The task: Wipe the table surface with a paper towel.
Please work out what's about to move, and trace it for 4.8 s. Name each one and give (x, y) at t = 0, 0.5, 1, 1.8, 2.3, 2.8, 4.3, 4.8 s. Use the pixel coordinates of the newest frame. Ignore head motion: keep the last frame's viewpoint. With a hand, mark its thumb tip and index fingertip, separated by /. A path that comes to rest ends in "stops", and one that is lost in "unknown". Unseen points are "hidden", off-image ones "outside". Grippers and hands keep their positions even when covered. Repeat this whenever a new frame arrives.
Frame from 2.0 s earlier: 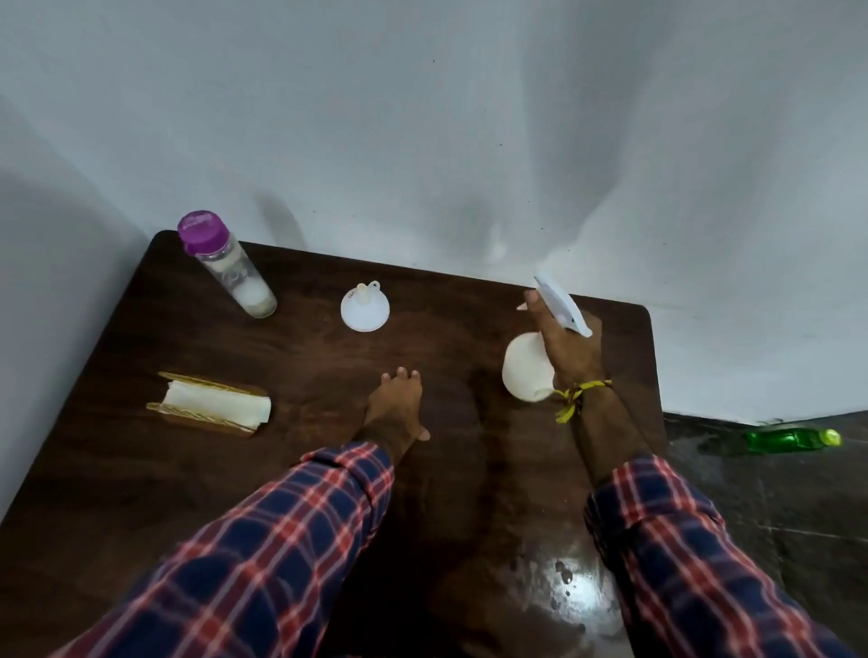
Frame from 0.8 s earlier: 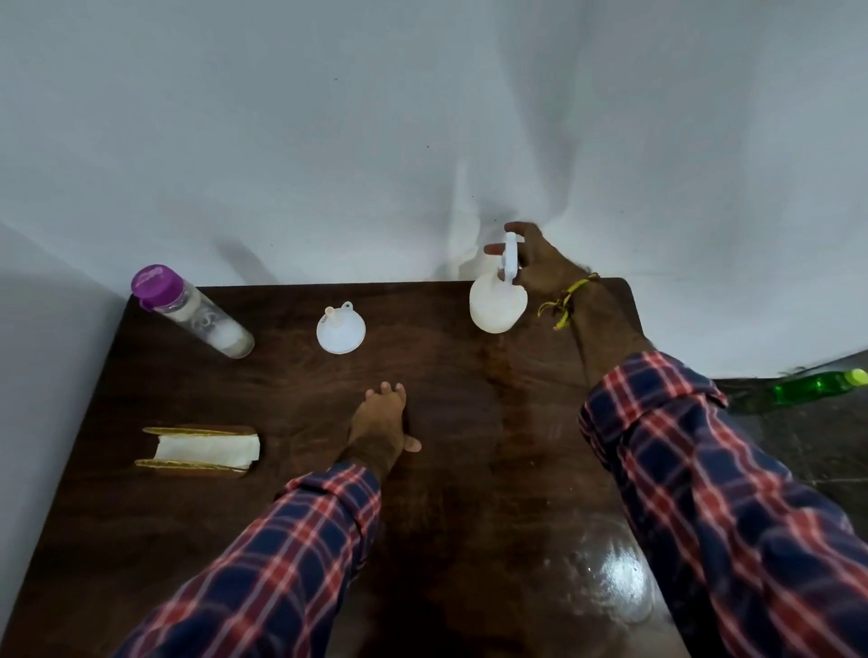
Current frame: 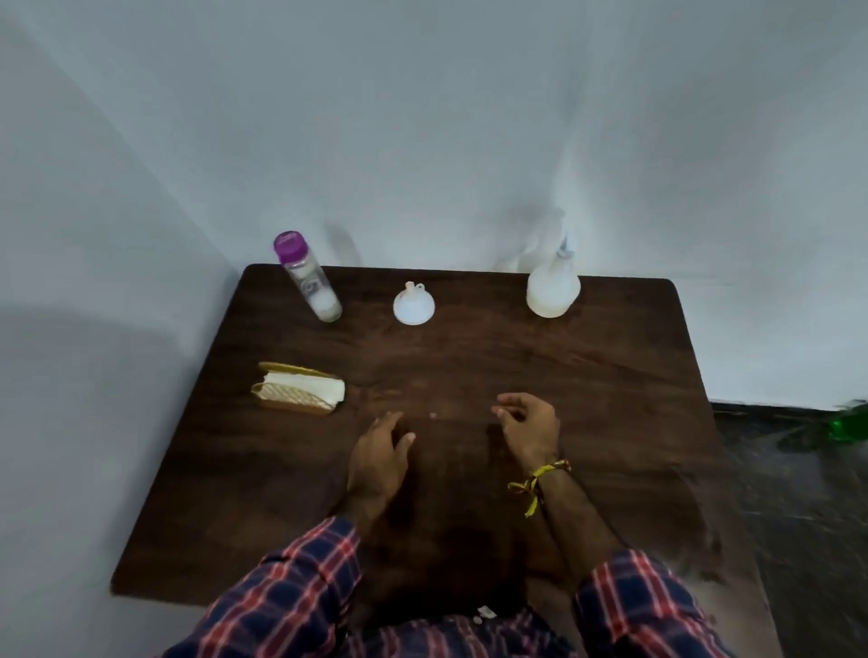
folded white paper towel: hidden hidden (316, 386) (282, 380) (391, 378) (439, 370) (434, 416) (432, 427)
left hand: (410, 434)/(397, 411) (348, 504)/(304, 441) (348, 505)/(306, 443) (347, 506)/(305, 443) (354, 466)/(333, 415) (383, 480)/(369, 408) stops
right hand: (495, 410)/(496, 402) (413, 424)/(413, 441) (337, 388)/(343, 387) (300, 369)/(303, 369) (410, 361)/(412, 350) (460, 379)/(471, 358) (404, 442)/(431, 422) (406, 450)/(428, 422)

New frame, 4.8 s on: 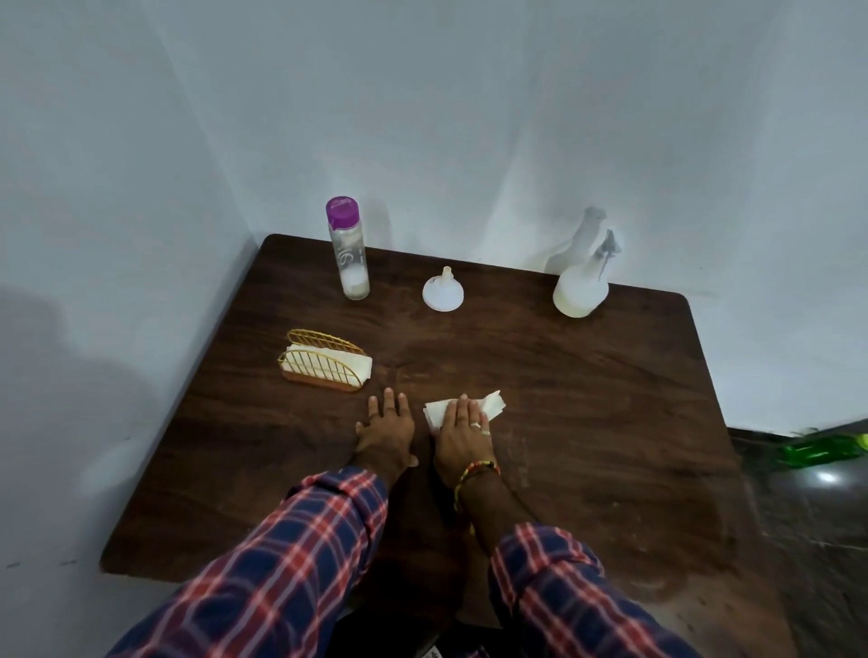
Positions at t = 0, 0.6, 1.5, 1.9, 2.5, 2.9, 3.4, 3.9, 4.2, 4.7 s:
folded white paper towel: (464, 411) (455, 453) (474, 434) (483, 392) (534, 357) (531, 409) (506, 485) (537, 467) (547, 441) (516, 382)
left hand: (412, 462)/(399, 394) (398, 494)/(401, 413) (409, 437)/(409, 407) (435, 452)/(420, 379) (429, 451)/(423, 375) (432, 455)/(425, 377) (451, 466)/(453, 433) (489, 450)/(487, 412) (494, 446)/(487, 394) (484, 451)/(480, 401)
right hand: (438, 432)/(458, 407) (434, 477)/(445, 442) (460, 465)/(463, 446) (468, 412)/(471, 392) (513, 371)/(528, 359) (515, 428)/(531, 418) (489, 518)/(501, 491) (521, 499)/(528, 477) (524, 464)/(530, 440) (499, 406)/(502, 381)

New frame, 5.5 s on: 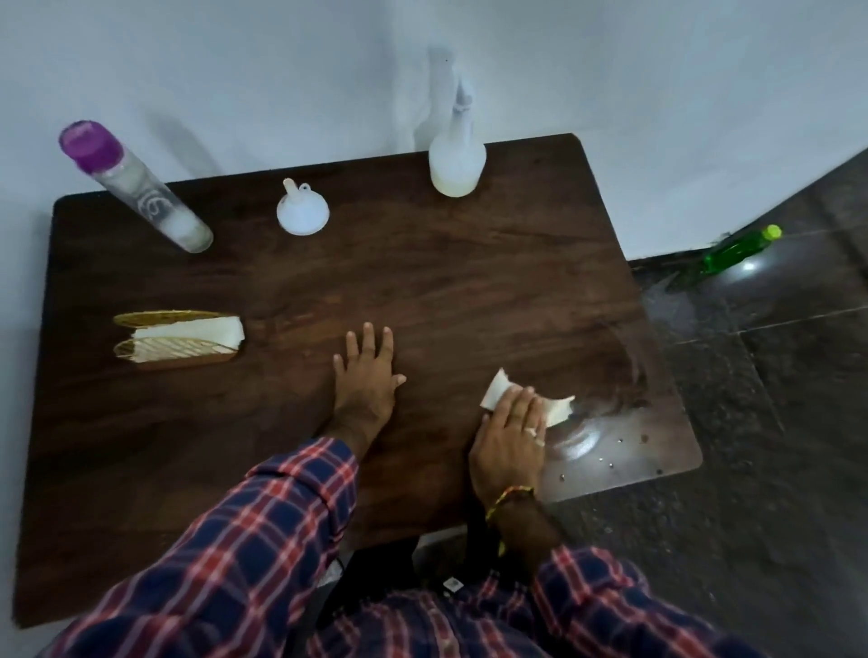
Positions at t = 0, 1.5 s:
folded white paper towel: (526, 403) (349, 444)
left hand: (400, 373)/(385, 327) (297, 435)/(291, 387)
right hand: (490, 423)/(516, 401) (367, 435)/(373, 398)

